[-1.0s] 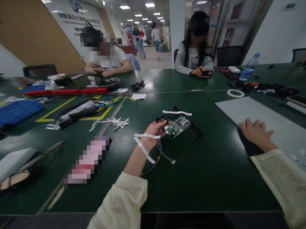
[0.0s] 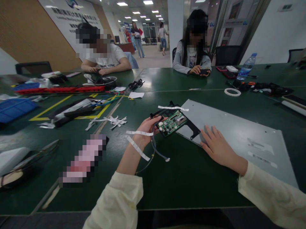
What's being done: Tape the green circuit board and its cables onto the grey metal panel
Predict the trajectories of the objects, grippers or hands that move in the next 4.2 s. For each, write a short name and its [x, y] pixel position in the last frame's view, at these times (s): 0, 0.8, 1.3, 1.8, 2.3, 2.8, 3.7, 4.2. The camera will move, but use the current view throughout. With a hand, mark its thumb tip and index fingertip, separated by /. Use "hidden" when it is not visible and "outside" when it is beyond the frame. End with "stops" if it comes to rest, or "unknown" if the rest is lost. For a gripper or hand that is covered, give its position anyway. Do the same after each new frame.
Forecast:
grey metal panel: [234, 139] [203, 142] [204, 142] [202, 145] stops
green circuit board in black bracket with cables: [173, 123] [174, 128] [176, 133] [178, 132] [178, 133] [184, 133] [188, 134] [189, 135]
white tape strip: [140, 133] [142, 133] [148, 134] [153, 138] [151, 144] [156, 145] [159, 146] [160, 146]
white tape strip: [138, 149] [138, 149] [143, 148] [146, 150] [141, 149] [147, 151] [151, 151] [150, 148]
left hand: [162, 118]/[163, 116] [165, 120]/[166, 116] [170, 124]/[170, 120] [171, 123]/[166, 115] [172, 143]/[167, 119] [177, 144]/[173, 120] [181, 145]/[178, 121] [180, 144]/[178, 121]
right hand: [202, 145]/[201, 132] [186, 172]/[178, 152] [186, 180]/[177, 168] [186, 176]/[178, 171] [186, 178]/[177, 171] [186, 179]/[178, 171] [188, 183]/[177, 172] [188, 187]/[175, 174]

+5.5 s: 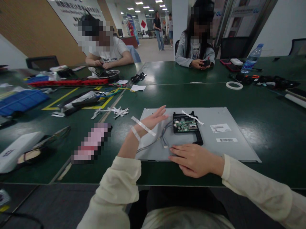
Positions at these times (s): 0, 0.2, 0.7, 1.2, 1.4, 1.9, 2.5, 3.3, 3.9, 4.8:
white tape strip: [143, 126] [118, 132] [122, 152] [122, 157] [143, 145] [175, 136] stops
white tape strip: [136, 134] [114, 146] [116, 169] [110, 171] [133, 153] [170, 142] stops
left hand: [168, 117]/[166, 106] [151, 116]/[153, 109] [149, 133]/[151, 125] [151, 137]/[149, 127] [170, 127]/[169, 116] [190, 121]/[185, 111] [189, 122]/[186, 111] [189, 122]/[184, 109] [188, 122]/[184, 110] [188, 122]/[185, 113]
right hand: [180, 168]/[169, 159] [181, 168]/[170, 160] [183, 170]/[172, 163] [180, 166]/[172, 161] [192, 138]/[185, 135] [205, 115]/[200, 112] [202, 120]/[195, 116] [203, 122]/[197, 121] [200, 123]/[196, 124] [199, 125]/[196, 125]

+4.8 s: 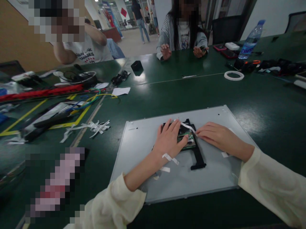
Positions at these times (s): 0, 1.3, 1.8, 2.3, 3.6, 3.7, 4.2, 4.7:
white tape strip: [170, 158] [170, 158] [163, 155] [141, 154] [198, 156] [201, 157] [199, 157] [198, 157]
white tape strip: [164, 169] [164, 168] [154, 171] [138, 173] [147, 172] [150, 179] [161, 194] [168, 200]
left hand: [187, 136]/[182, 123] [188, 135]/[182, 123] [180, 119]/[180, 112] [142, 106]/[165, 105] [200, 150]/[195, 162] [201, 157]/[193, 167] [194, 157]/[188, 167] [194, 159]/[190, 166]
right hand: [202, 139]/[198, 138] [201, 139]/[196, 137] [201, 144]/[194, 140] [194, 155]/[185, 152] [210, 149]/[214, 156] [207, 150]/[212, 156] [207, 153]/[212, 158] [206, 153]/[212, 157]

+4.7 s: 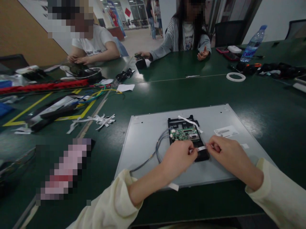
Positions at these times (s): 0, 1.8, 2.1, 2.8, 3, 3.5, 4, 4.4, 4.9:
white tape strip: [173, 186] [124, 151] [125, 151] [125, 153] [126, 154] [125, 155] [163, 132] [164, 136] [159, 141]
left hand: [197, 150]/[193, 157] [159, 119]/[150, 125] [153, 116]/[146, 123] [149, 114]/[143, 122] [146, 113]/[143, 121] [147, 113]/[144, 122] [156, 127]/[152, 132] [156, 149]/[154, 145] [155, 122]/[159, 126]

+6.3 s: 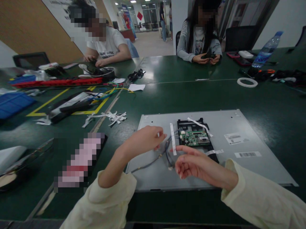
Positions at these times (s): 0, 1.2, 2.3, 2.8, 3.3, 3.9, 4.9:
left hand: [168, 137]/[162, 143] [171, 128]/[171, 129] [171, 130]/[169, 130] [169, 130]/[170, 129] [174, 134]/[171, 131] [172, 131]/[166, 130] [171, 129]/[165, 130]
right hand: [179, 161]/[173, 152] [180, 162]/[173, 153] [181, 169]/[173, 165] [173, 172]/[169, 152] [174, 171]/[169, 153] [176, 169]/[169, 157] [213, 136]/[211, 139]

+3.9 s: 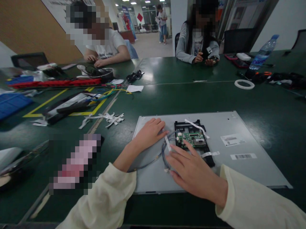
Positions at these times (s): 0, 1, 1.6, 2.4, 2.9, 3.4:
grey metal panel: [203, 149] [203, 149] [203, 149] [203, 149] [203, 149] [236, 137]
green circuit board in black bracket with cables: [191, 139] [191, 139] [191, 139] [191, 139] [191, 139] [224, 120]
white tape strip: [208, 154] [208, 154] [208, 154] [208, 154] [208, 154] [232, 136]
white tape strip: [168, 143] [168, 143] [168, 143] [168, 143] [168, 143] [202, 111]
left hand: [169, 133]/[163, 132] [168, 131]/[163, 132] [167, 131]/[162, 132] [166, 129]/[162, 131] [159, 120]/[159, 123] [155, 119]/[157, 119]
right hand: [172, 172]/[165, 160] [210, 138]/[207, 142] [194, 126]/[187, 122] [181, 178]/[168, 150] [175, 197]/[160, 176] [193, 137]/[190, 121]

